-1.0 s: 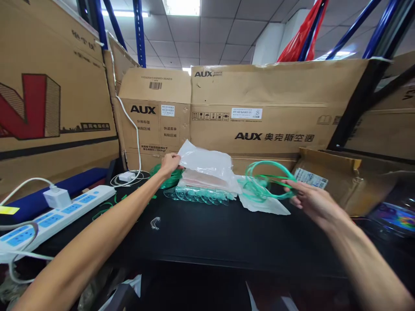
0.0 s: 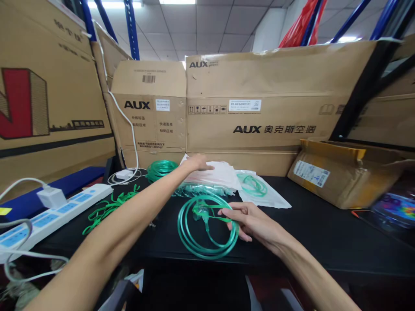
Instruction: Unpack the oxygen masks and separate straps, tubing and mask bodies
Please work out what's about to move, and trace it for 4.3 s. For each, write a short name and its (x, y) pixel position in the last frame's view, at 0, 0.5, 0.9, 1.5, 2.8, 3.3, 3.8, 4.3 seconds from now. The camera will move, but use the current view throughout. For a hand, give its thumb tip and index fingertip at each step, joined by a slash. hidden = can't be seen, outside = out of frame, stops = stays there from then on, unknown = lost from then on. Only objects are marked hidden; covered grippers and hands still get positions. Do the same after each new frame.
coil of green tubing: (207, 227) (211, 229) (215, 230) (217, 229) (218, 232) (220, 232) (218, 231) (223, 234)
clear green oxygen mask body: (202, 210) (204, 216) (204, 219) (201, 216) (185, 219) (183, 216) (180, 213) (180, 213)
green elastic strap: (214, 213) (213, 218) (212, 221) (208, 221) (192, 224) (176, 211) stops
right hand: (221, 208)/(221, 217) (206, 233)/(215, 238) (228, 226)/(226, 233) (232, 218)/(228, 229) (223, 225)/(222, 235) (239, 226)/(229, 225) (242, 221)/(240, 224) (239, 254)/(237, 239)

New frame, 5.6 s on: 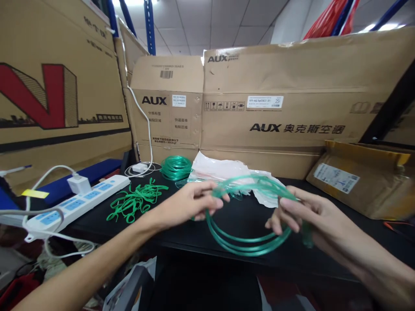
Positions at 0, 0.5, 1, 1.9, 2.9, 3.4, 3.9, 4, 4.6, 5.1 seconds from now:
coil of green tubing: (248, 215) (187, 155) (178, 157) (177, 162) stops
clear green oxygen mask body: (195, 209) (195, 209) (195, 209) (202, 209) (230, 197) (233, 202) (244, 206) (243, 206) (240, 210) (251, 205)
green elastic strap: (194, 207) (194, 207) (194, 207) (195, 210) (214, 220) (218, 233) (216, 215) (215, 222) (217, 240) (223, 214)
left hand: (224, 203)/(227, 203) (174, 145)/(178, 149) (171, 151)/(169, 152) (195, 196)/(197, 196) (225, 187)/(227, 183) (234, 210)/(231, 213) (220, 197)/(219, 200) (231, 206)/(229, 201) (234, 209)/(232, 213) (225, 196)/(223, 189)
right hand: (273, 200)/(284, 221) (205, 151)/(201, 153) (186, 145)/(188, 145) (206, 206)/(203, 198) (234, 196)/(229, 190) (228, 196)/(222, 193) (239, 201)/(236, 200) (238, 202)/(235, 202) (233, 203)/(231, 203) (245, 202)/(241, 198)

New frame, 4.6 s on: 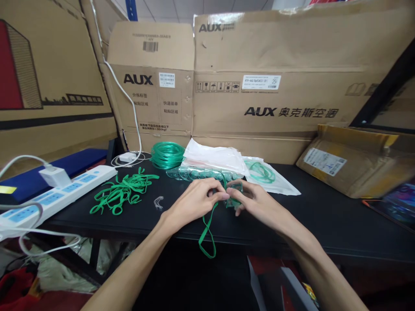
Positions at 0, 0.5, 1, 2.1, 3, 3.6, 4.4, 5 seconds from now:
clear green oxygen mask body: (233, 195) (244, 191) (235, 191) (251, 181) (243, 195) (238, 197) (222, 187) (220, 189)
green elastic strap: (209, 226) (217, 200) (221, 197) (227, 196) (216, 207) (120, 180) hidden hidden
left hand: (228, 194)/(225, 199) (219, 182)/(217, 175) (225, 193)/(223, 199) (226, 196)/(224, 202) (220, 204)/(216, 205) (132, 169)/(130, 166) (224, 187)/(225, 192) (223, 186)/(224, 188)
right hand: (227, 188)/(224, 189) (239, 187)/(235, 184) (228, 195)/(228, 189) (243, 185)/(243, 182) (235, 198)/(234, 194) (233, 203)/(232, 194) (224, 183)/(215, 176) (224, 187)/(218, 176)

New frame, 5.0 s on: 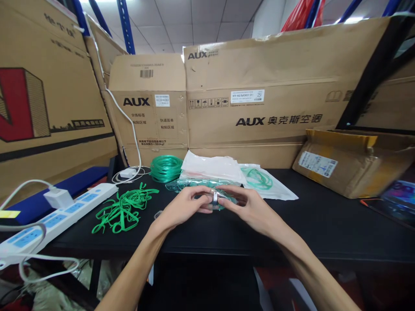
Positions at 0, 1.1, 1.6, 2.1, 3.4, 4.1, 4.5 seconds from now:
clear green oxygen mask body: (217, 200) (219, 197) (222, 204) (226, 201) (224, 211) (249, 190) (246, 186)
small metal nose clip: (215, 197) (217, 191) (220, 195) (215, 199) (162, 214) hidden hidden
left hand: (218, 197)/(220, 198) (218, 194)/(219, 196) (223, 198)/(222, 192) (221, 206)/(225, 192) (171, 219)/(172, 210) (212, 198)/(214, 190) (224, 188)/(225, 180)
right hand: (218, 198)/(213, 187) (219, 196)/(214, 188) (221, 194)/(216, 193) (220, 204)/(221, 197) (226, 215)/(221, 205) (245, 193)/(242, 185) (240, 187)/(236, 180)

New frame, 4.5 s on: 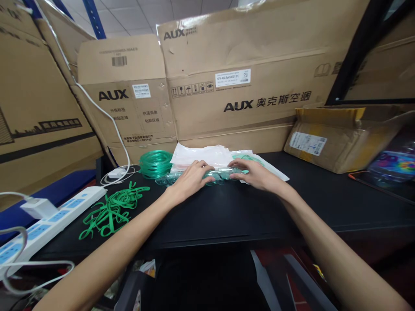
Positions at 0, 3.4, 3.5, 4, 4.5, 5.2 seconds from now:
clear and white packaging pouch: (259, 165) hidden hidden (206, 159) (205, 160) (201, 159)
coil of green tubing: (248, 159) (292, 190) (292, 190) (285, 196) (277, 202) (244, 223)
oxygen mask with green strap: hidden (279, 178) (279, 178) (272, 182) (264, 187) (232, 201)
right hand: (230, 175)/(226, 168) (313, 207)/(301, 198) (315, 208)/(303, 199) unknown

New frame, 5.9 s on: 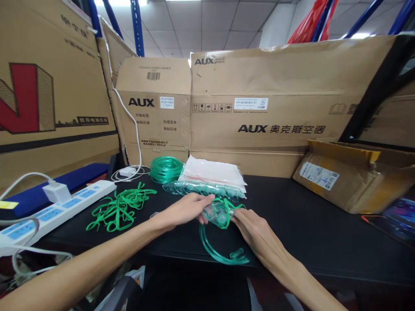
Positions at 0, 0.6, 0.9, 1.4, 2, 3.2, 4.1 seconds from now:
coil of green tubing: (224, 237) (226, 237) (226, 238) (228, 236) (230, 226) (198, 162) (163, 162)
oxygen mask with green strap: (219, 213) (218, 223) (216, 232) (195, 224) (181, 214) stops
left hand: (219, 194)/(214, 213) (229, 213)/(224, 229) (223, 223)/(220, 236) (199, 206)/(194, 214) (261, 261)/(241, 236) (186, 150)/(185, 149) (156, 165)/(156, 157)
right hand: (233, 216)/(232, 224) (233, 217)/(231, 226) (233, 223)/(226, 230) (226, 220)/(220, 216) (250, 255)/(243, 240) (215, 170)/(215, 172) (176, 162)/(173, 162)

